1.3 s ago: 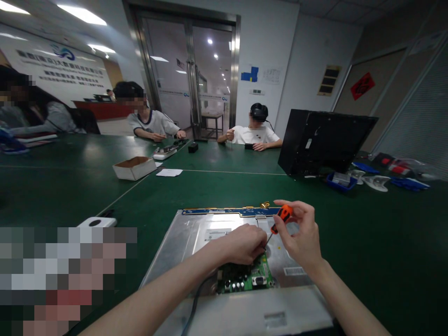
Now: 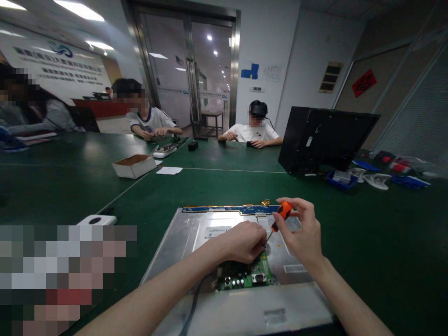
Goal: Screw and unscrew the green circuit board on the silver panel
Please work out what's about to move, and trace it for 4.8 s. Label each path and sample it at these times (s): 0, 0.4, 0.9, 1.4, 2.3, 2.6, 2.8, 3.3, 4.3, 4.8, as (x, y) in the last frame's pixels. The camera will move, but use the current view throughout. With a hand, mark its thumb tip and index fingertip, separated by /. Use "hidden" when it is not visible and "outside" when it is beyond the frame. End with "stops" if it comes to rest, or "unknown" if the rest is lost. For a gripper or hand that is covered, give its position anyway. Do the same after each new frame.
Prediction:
right hand: (275, 214)/(285, 201) (277, 216)/(279, 200) (280, 215)/(277, 201) (274, 216)/(285, 204) (277, 215)/(274, 198) (272, 217)/(282, 201) (273, 216)/(285, 202) (273, 215)/(278, 197) stops

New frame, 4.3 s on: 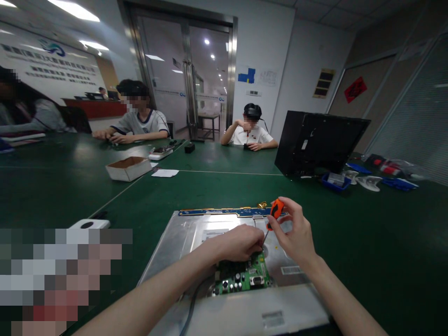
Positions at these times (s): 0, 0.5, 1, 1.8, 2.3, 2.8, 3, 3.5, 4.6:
left hand: (255, 250)/(257, 251) (256, 250)/(255, 251) (253, 251)/(257, 252) (256, 251)/(255, 253) (256, 251)/(254, 253) (256, 251)/(254, 253) (255, 251)/(254, 253) (256, 252)/(255, 252) (246, 229)/(250, 229)

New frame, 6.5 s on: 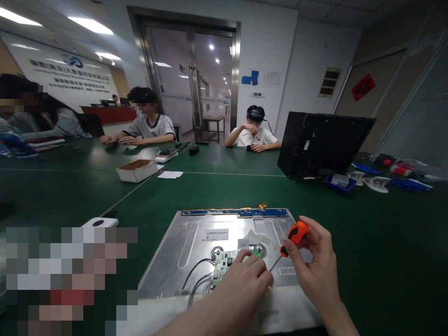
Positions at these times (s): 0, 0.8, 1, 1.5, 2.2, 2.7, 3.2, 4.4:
orange and black screwdriver: (294, 237) (296, 238) (291, 240) (289, 245) (283, 250) stops
left hand: (258, 298)/(268, 289) (264, 295)/(267, 285) (266, 291)/(266, 288) (263, 286)/(266, 286) (263, 295)/(270, 285) (264, 292)/(271, 282) stops
right hand: (287, 239)/(298, 219) (288, 241)/(299, 220) (285, 243)/(294, 223) (282, 250)/(289, 229) (279, 256)/(285, 234) (276, 255)/(283, 234) stops

